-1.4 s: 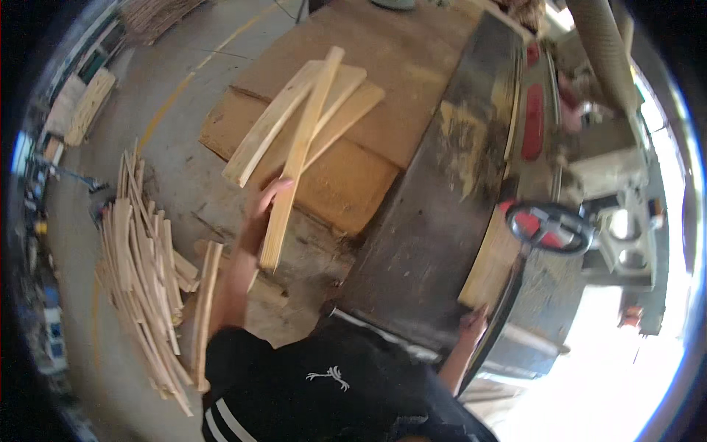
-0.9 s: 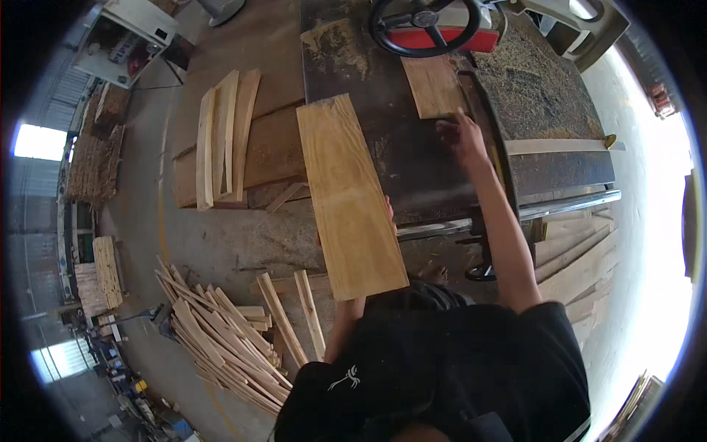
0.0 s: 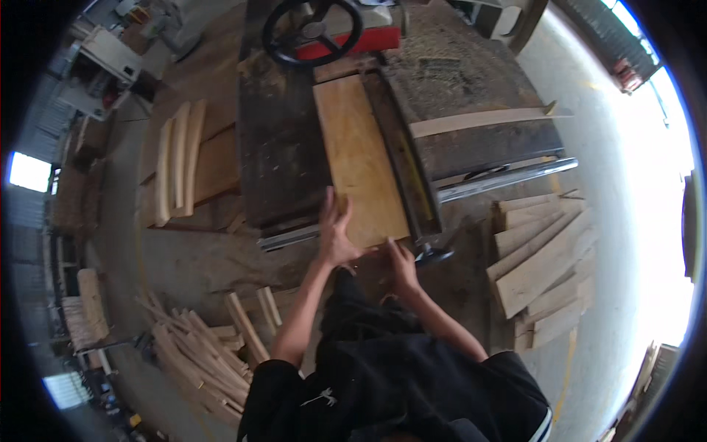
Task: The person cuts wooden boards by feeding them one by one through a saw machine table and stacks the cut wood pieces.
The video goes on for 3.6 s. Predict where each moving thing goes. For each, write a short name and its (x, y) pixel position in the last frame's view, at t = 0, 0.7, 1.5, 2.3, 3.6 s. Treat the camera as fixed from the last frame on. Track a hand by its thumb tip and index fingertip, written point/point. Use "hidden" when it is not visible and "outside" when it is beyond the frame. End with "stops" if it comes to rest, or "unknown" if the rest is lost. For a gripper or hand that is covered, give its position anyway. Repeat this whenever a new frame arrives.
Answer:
wide yellowish wooden board: (359, 160) (341, 118) (353, 102) (334, 90) hidden
narrow pale wooden board: (164, 171) (164, 171) (169, 174) (318, 188) (348, 193)
left hand: (374, 244)/(347, 193) (378, 210)/(360, 156) (184, 182)/(176, 185) (319, 207)/(339, 192) (336, 201)/(367, 194)
right hand: (389, 243)/(380, 247) (406, 189)/(403, 198) (402, 131)/(410, 147) (357, 276)/(348, 243) (378, 272)/(392, 241)

